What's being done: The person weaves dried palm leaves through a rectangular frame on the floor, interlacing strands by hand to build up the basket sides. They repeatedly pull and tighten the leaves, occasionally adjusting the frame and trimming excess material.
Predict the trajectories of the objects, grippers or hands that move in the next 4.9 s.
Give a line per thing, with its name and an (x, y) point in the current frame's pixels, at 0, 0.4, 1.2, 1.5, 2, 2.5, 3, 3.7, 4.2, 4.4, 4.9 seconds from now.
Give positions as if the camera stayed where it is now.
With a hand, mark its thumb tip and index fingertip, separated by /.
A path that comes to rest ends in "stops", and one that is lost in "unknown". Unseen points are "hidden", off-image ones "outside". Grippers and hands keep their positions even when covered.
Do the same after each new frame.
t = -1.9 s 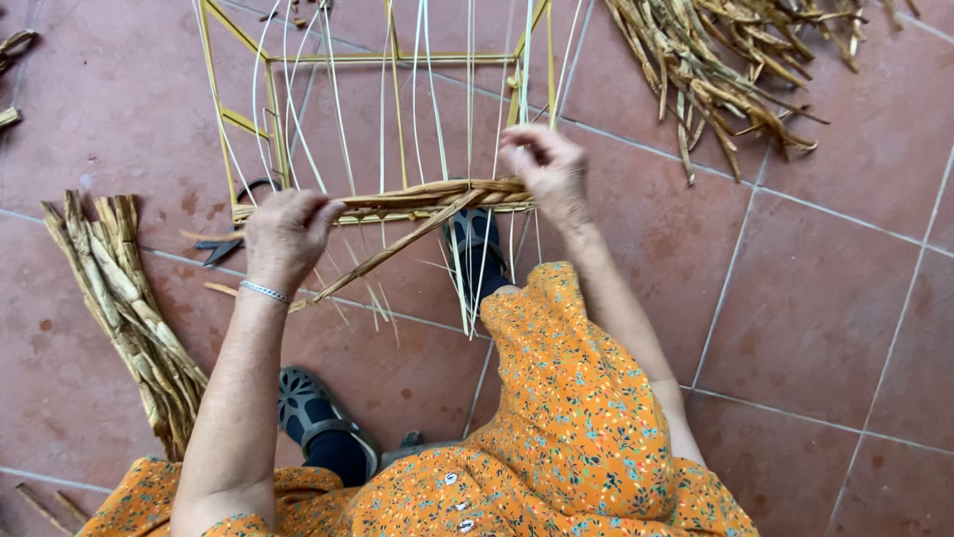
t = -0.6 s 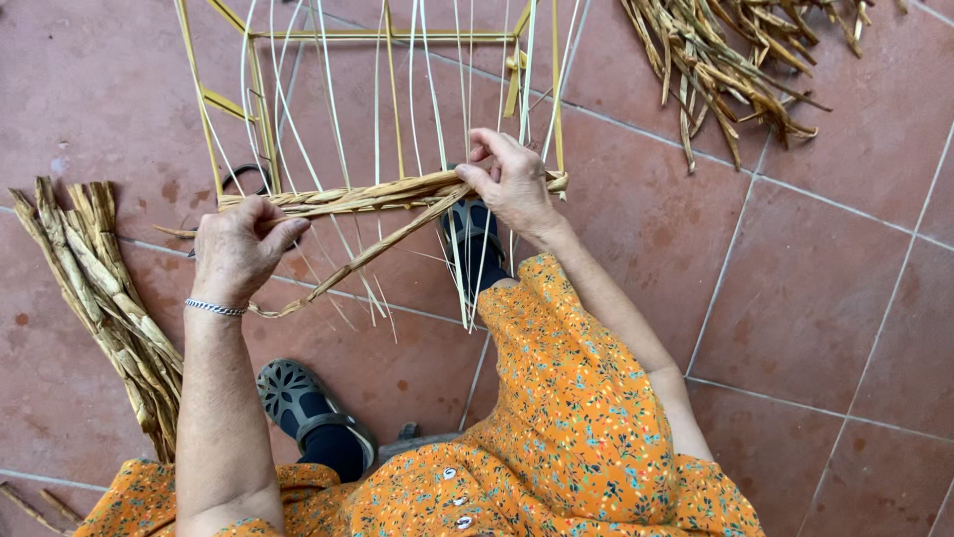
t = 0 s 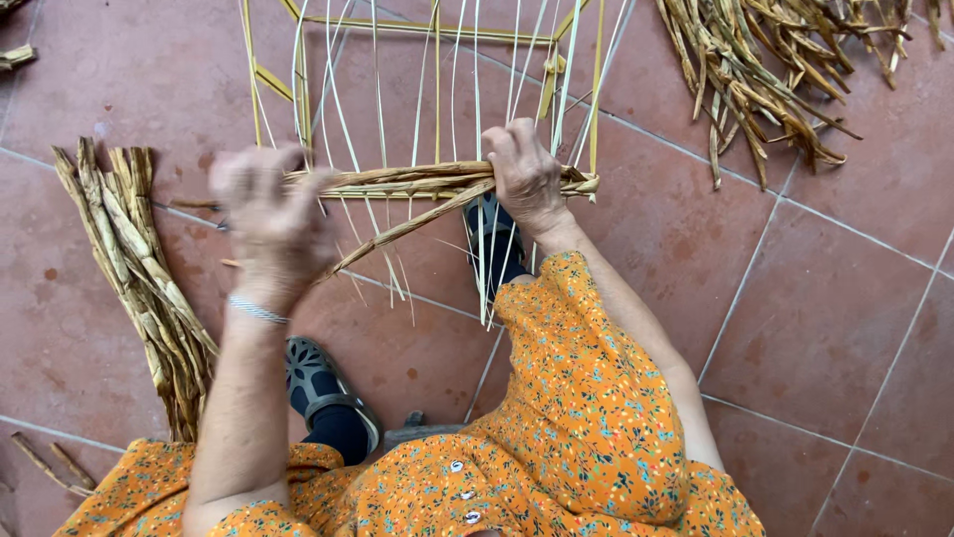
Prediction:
dried palm leaf weaving strand: (365, 178) (373, 190) (412, 81) (358, 130) (363, 204) (379, 237) (381, 121) (376, 119) (354, 157) (339, 172) (368, 184)
left hand: (319, 214)/(334, 191) (399, 210)/(403, 200) (456, 120)/(450, 128) (439, 149)/(466, 156) (421, 202)/(410, 195) (434, 244)/(405, 157) (403, 157)/(388, 118) (403, 153)/(434, 170) (403, 164)/(399, 158) (404, 192)/(401, 188) (412, 179)/(392, 179)
right hand: (496, 148)/(498, 135) (495, 165)/(484, 147) (497, 152)/(489, 150) (480, 156)/(476, 146) (483, 148)/(490, 155) (474, 147)/(484, 137) (471, 170)/(469, 159) (471, 159)/(467, 142) (458, 155)/(460, 152) (456, 154)/(460, 149) (470, 151)/(473, 151)

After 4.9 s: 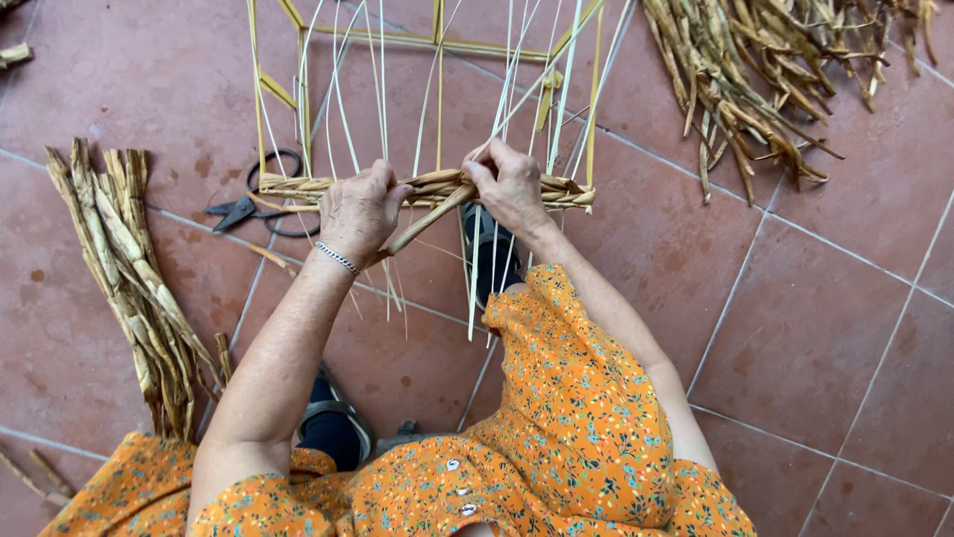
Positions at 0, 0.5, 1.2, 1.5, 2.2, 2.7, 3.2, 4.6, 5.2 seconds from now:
dried palm leaf weaving strand: (365, 191) (405, 228) (363, 95) (368, 77) (356, 124) (315, 107) (250, 178) (333, 203) (392, 84)
left hand: (409, 187)/(389, 187) (401, 222)/(385, 202) (454, 165)/(451, 140) (440, 149)/(435, 132) (364, 164)/(378, 167) (288, 168)/(268, 164) (256, 165)/(260, 167) (381, 188)/(383, 180) (420, 144)/(421, 138)
right hand: (467, 161)/(470, 161) (455, 163)/(460, 128) (466, 147)/(469, 120) (453, 141)/(451, 139) (433, 154)/(445, 151) (446, 159)/(447, 139) (574, 176)/(576, 175) (457, 187)/(438, 163) (460, 171)/(450, 161)

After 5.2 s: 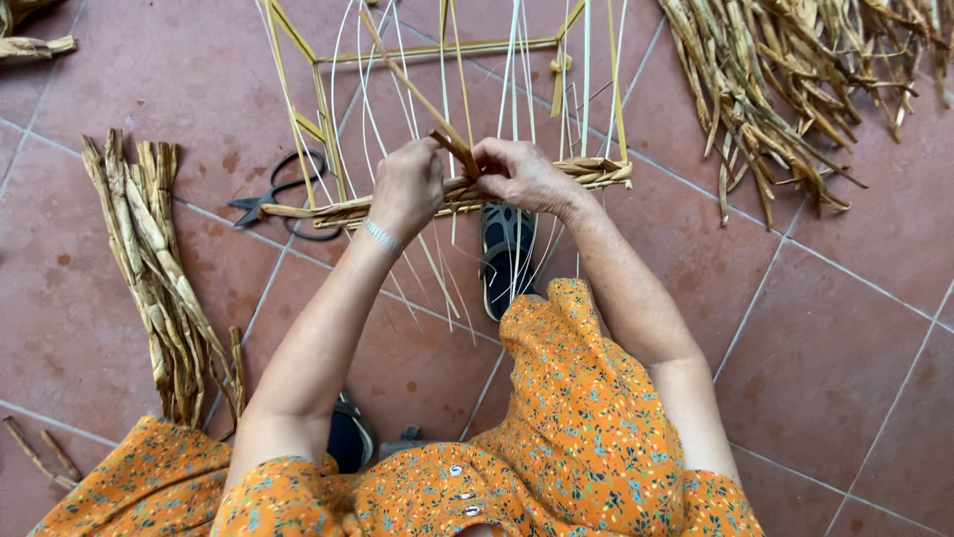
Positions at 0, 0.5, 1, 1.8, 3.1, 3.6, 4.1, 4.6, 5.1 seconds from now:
dried palm leaf weaving strand: (417, 92) (377, 149) (404, 254) (414, 220) (304, 148) (365, 167) (336, 228) (362, 211) (379, 143)
left hand: (441, 152)/(442, 146) (414, 161)/(434, 178) (413, 200)/(402, 187) (407, 230)/(385, 200) (377, 177)/(400, 184) (348, 163)/(349, 90) (375, 217)/(357, 217) (390, 240)/(381, 236) (399, 189)/(396, 173)
right hand: (479, 180)/(469, 170) (463, 172)/(461, 163) (451, 180)/(451, 177) (446, 169)/(446, 123) (435, 168)/(433, 165) (436, 185)/(428, 184) (432, 164)/(440, 166) (427, 179)/(415, 169) (431, 180)/(429, 172)

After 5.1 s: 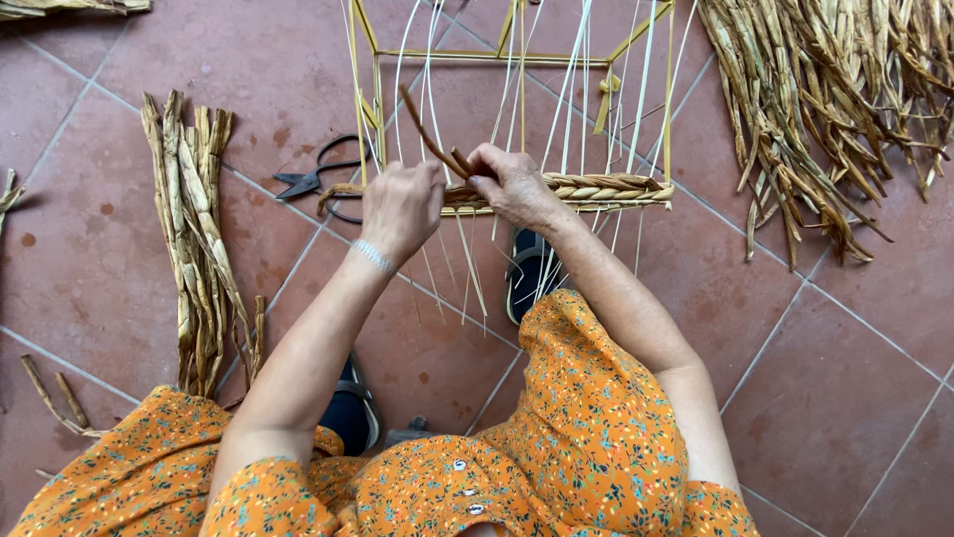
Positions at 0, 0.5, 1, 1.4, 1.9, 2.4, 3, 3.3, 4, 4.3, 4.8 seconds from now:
rectangular basket frame with white spokes: (514, 104) (517, 108) (514, 108) (529, 103) (539, 87) (534, 88) (531, 91) (525, 105) stops
bundle of dried palm leaves: (197, 242) (197, 242) (197, 242) (197, 242) (203, 227) (160, 286) (135, 306) (142, 279) stops
dried palm leaf weaving strand: (425, 137) (412, 169) (424, 217) (416, 228) (438, 228) (437, 229) (427, 231) (419, 235) (449, 208) (433, 218) hidden
long dried palm leaf strand: hidden hidden hidden hidden hidden hidden (190, 257) (248, 201) (291, 205) (295, 200) (320, 93)
left hand: (438, 184)/(437, 168) (436, 187)/(450, 193) (420, 192)/(412, 187) (391, 164)/(387, 163) (259, 248)/(160, 228) (140, 282)/(93, 269) (234, 220)/(226, 215) (357, 134)/(359, 136) (465, 186)/(460, 183) (431, 237)/(419, 203) (381, 158)/(390, 147)
right hand: (469, 179)/(468, 171) (460, 172)/(456, 166) (449, 173)/(456, 170) (467, 169)/(469, 160) (491, 167)/(491, 157) (494, 165)/(494, 154) (488, 166)/(488, 155) (484, 178)/(486, 171) (474, 169)/(477, 162) (459, 172)/(455, 140) (452, 179)/(444, 171)

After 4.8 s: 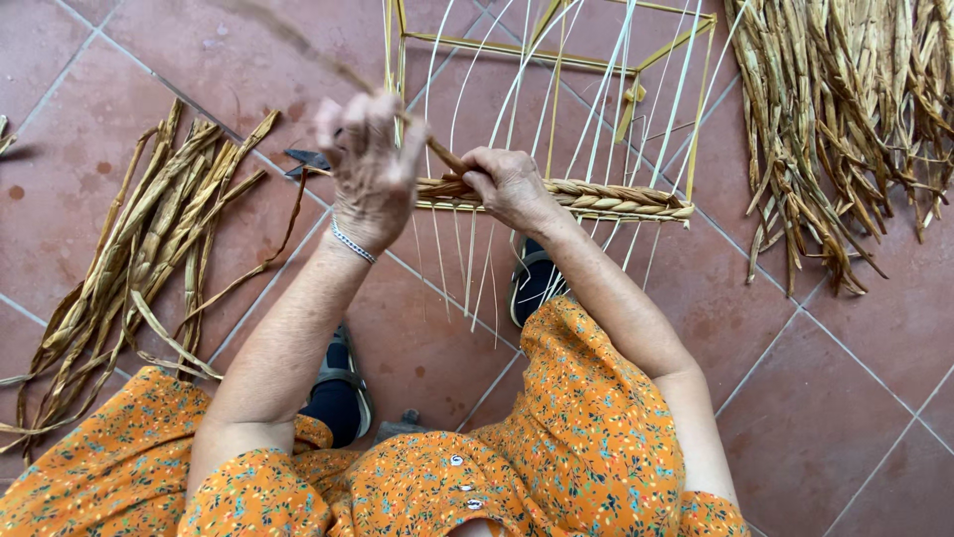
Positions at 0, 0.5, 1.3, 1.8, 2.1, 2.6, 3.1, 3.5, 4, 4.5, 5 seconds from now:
long dried palm leaf strand: (343, 72) (397, 50) (369, 264) (290, 213) (293, 206) (307, 73) (334, 60) (298, 111) (206, 85) (313, 188) (249, 172)
left hand: (400, 146)/(411, 136) (444, 127)/(432, 129) (402, 187)/(397, 175) (413, 196)/(389, 178) (411, 214)/(403, 195) (411, 155)/(434, 148) (415, 109)/(411, 102) (384, 145)/(418, 159) (388, 184)/(377, 162) (345, 185)/(319, 192) (361, 208)/(356, 202)
right hand: (468, 173)/(460, 164) (470, 167)/(461, 163) (451, 164)/(454, 166) (449, 164)/(464, 130) (441, 171)/(435, 165) (444, 173)/(443, 164) (450, 168)/(447, 162) (439, 165)/(437, 160) (431, 161)/(435, 159) (439, 155)/(441, 157) (422, 168)/(412, 159)

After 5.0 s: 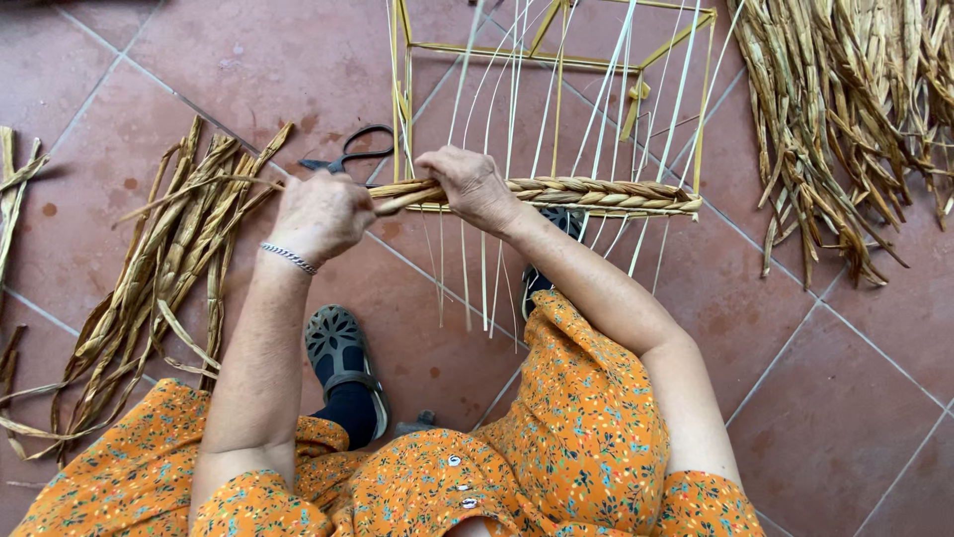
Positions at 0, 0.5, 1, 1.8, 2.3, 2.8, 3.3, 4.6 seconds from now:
long dried palm leaf strand: (265, 182) (381, 63) (399, 60) (272, 182) (262, 190) (268, 114) (358, 91) (275, 159)
left hand: (373, 214)/(368, 208) (430, 158)/(404, 166) (419, 154)/(406, 156) (394, 178)/(383, 183) (398, 225)/(378, 182) (302, 111)/(299, 94) (420, 162)/(426, 150) (182, 128)/(237, 130)
right hand: (431, 173)/(421, 165) (441, 169)/(435, 161) (438, 165)/(433, 158) (426, 164)/(426, 166) (417, 166)/(421, 140) (412, 174)/(411, 162) (423, 154)/(424, 138) (491, 137)/(481, 131)

